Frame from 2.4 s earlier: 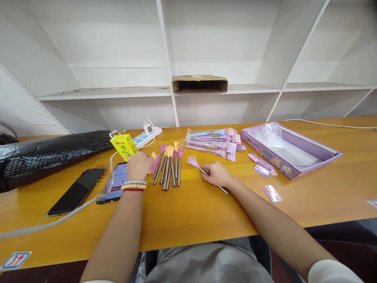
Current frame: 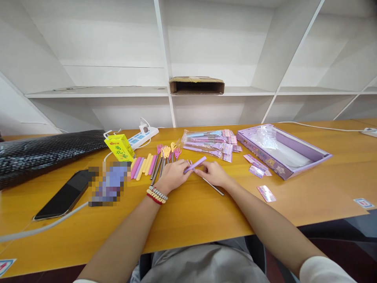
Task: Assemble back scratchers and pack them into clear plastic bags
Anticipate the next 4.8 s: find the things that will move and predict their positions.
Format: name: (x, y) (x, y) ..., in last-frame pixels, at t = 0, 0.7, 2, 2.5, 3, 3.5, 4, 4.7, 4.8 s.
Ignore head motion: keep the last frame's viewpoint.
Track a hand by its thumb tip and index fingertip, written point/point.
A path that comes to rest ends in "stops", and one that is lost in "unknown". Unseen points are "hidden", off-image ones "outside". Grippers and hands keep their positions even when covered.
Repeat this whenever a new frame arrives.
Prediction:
metal telescopic back scratcher with purple claw: (204, 178) (203, 177) (204, 177) (201, 182) (201, 183) (201, 183) (202, 183) (209, 158) (216, 154)
purple handle sleeve: (194, 165) (196, 165) (204, 161) (203, 165) (203, 170) (199, 168) (192, 165) (189, 163) (189, 164)
left hand: (192, 170)/(189, 170) (187, 166)/(190, 163) (185, 172)/(195, 166) (186, 168)/(190, 168) (194, 172)/(196, 169) (196, 172)/(198, 168) (186, 167)/(189, 166) (191, 166)/(193, 163) (193, 166)/(192, 166)
right hand: (196, 171)/(197, 169) (199, 168)/(200, 169) (207, 156)/(209, 159) (204, 157)/(207, 163) (201, 161)/(205, 167) (200, 171)/(199, 167) (195, 185)/(205, 177) (209, 161)/(210, 165) (214, 156)/(214, 158)

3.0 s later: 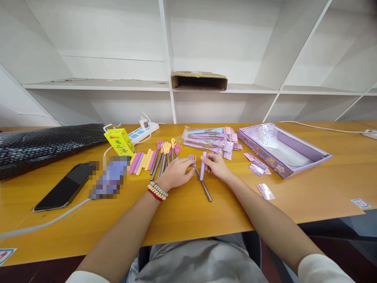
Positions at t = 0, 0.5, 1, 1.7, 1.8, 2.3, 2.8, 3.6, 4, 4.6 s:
metal telescopic back scratcher with purple claw: (201, 180) (201, 180) (201, 179) (210, 155) (216, 151) (221, 150) (219, 153) (221, 157) (220, 157) (205, 149)
purple handle sleeve: (203, 167) (198, 165) (192, 162) (189, 160) (189, 160) (189, 164) (187, 165) (186, 165) (186, 164) (173, 151)
left hand: (194, 169)/(196, 166) (196, 169)/(198, 164) (186, 164)/(189, 162) (191, 162)/(193, 159) (193, 162)/(191, 163) (195, 165)/(191, 168) (193, 165)/(188, 170) (193, 167)/(188, 168) (193, 166)/(190, 165) (170, 152)/(169, 149)
right hand: (202, 157)/(205, 164) (200, 168)/(199, 163) (195, 182)/(204, 174) (209, 158)/(210, 163) (214, 153)/(214, 155) (217, 152)/(217, 151) (213, 155)/(213, 154) (215, 158)/(216, 157) (212, 158)/(214, 158) (225, 144)/(221, 146)

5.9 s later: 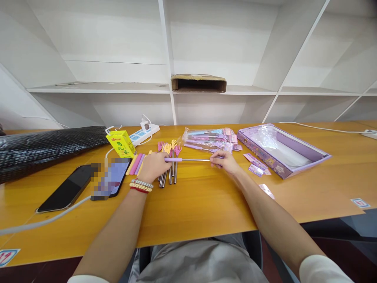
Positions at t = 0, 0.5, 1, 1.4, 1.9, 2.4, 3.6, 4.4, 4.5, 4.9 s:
metal telescopic back scratcher with purple claw: (201, 160) (203, 162) (205, 163) (205, 165) (204, 167) (205, 167) (199, 164) (209, 145) (209, 145) (229, 143)
purple handle sleeve: (173, 160) (173, 164) (176, 166) (177, 167) (183, 168) (189, 169) (173, 164) (135, 150) (135, 150) (144, 150)
left hand: (168, 161)/(166, 162) (172, 166)/(170, 167) (177, 166)/(174, 172) (180, 167)/(175, 173) (187, 170)/(181, 176) (193, 171)/(184, 177) (197, 167)/(196, 165) (155, 149)/(160, 147) (154, 149)/(159, 148) (161, 150)/(166, 148)
right hand: (210, 159)/(212, 160) (220, 156)/(214, 158) (224, 146)/(214, 157) (218, 154)/(212, 160) (212, 168)/(210, 166) (212, 171)/(211, 169) (205, 165)/(205, 160) (278, 137)/(283, 139) (282, 138)/(287, 140) (311, 134)/(319, 134)

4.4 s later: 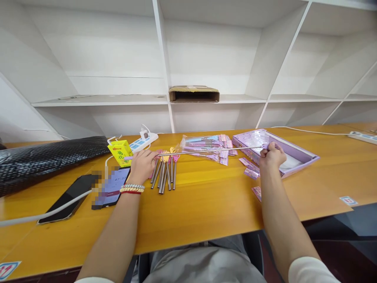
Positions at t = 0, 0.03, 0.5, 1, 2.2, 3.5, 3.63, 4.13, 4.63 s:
metal telescopic back scratcher with purple claw: (206, 151) (206, 151) (224, 148) (204, 157) (207, 153) (212, 156) (212, 155) (209, 151) (211, 152)
purple handle sleeve: (137, 158) (136, 158) (145, 158) (154, 164) (139, 158) (142, 158) (139, 159) stops
left hand: (155, 157)/(160, 155) (155, 157)/(159, 156) (161, 158)/(165, 155) (173, 161)/(170, 156) (160, 158)/(164, 157) (157, 157)/(157, 157) (158, 157)/(155, 159) (158, 157)/(155, 154) (157, 157)/(151, 159)
right hand: (269, 142)/(273, 144) (273, 143)/(277, 144) (297, 138)/(304, 138) unknown

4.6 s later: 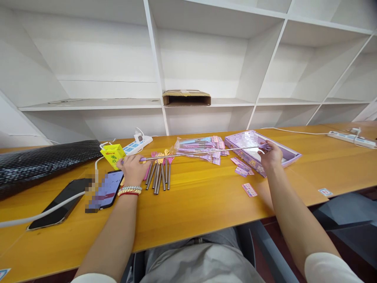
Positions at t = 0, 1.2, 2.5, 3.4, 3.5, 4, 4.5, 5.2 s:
metal telescopic back scratcher with purple claw: (203, 153) (212, 156) (195, 165) (200, 165) (201, 166) (198, 173) (196, 174) (192, 176)
purple handle sleeve: (133, 160) (138, 165) (181, 170) (188, 171) (191, 173) (194, 187) (197, 187) (197, 190)
left hand: (151, 159)/(145, 161) (150, 164)/(148, 167) (179, 171)/(177, 170) (187, 176)/(186, 171) (189, 179)/(191, 168) (197, 197)/(199, 188) (205, 195)/(200, 190) (201, 190)/(196, 188)
right hand: (268, 144)/(267, 141) (276, 143)/(275, 145) (202, 161)/(204, 165) (207, 161)/(208, 159) (208, 159)/(210, 156) (200, 163)/(202, 162) (195, 166)/(197, 164) (195, 174)/(193, 174)

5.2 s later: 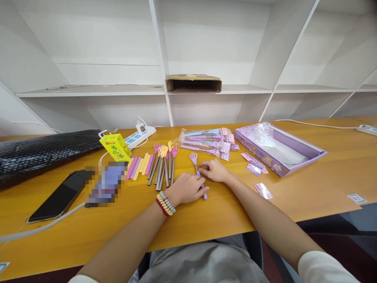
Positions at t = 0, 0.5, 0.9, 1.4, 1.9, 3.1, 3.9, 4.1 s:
clear plastic bag: hidden hidden hidden hidden hidden hidden (276, 144) (269, 135)
left hand: (209, 189)/(202, 186) (158, 157)/(158, 158) (161, 159)/(159, 162) (162, 163)/(160, 165) (162, 162)/(160, 165) (198, 176)/(198, 169) (194, 174)/(194, 169) (194, 174)/(195, 169)
right hand: (201, 170)/(199, 169) (202, 171)/(199, 171) (202, 171)/(199, 170) (199, 176)/(194, 171) (202, 174)/(197, 173) (232, 140)/(229, 139) (282, 146)/(283, 146) (274, 128)/(273, 128)

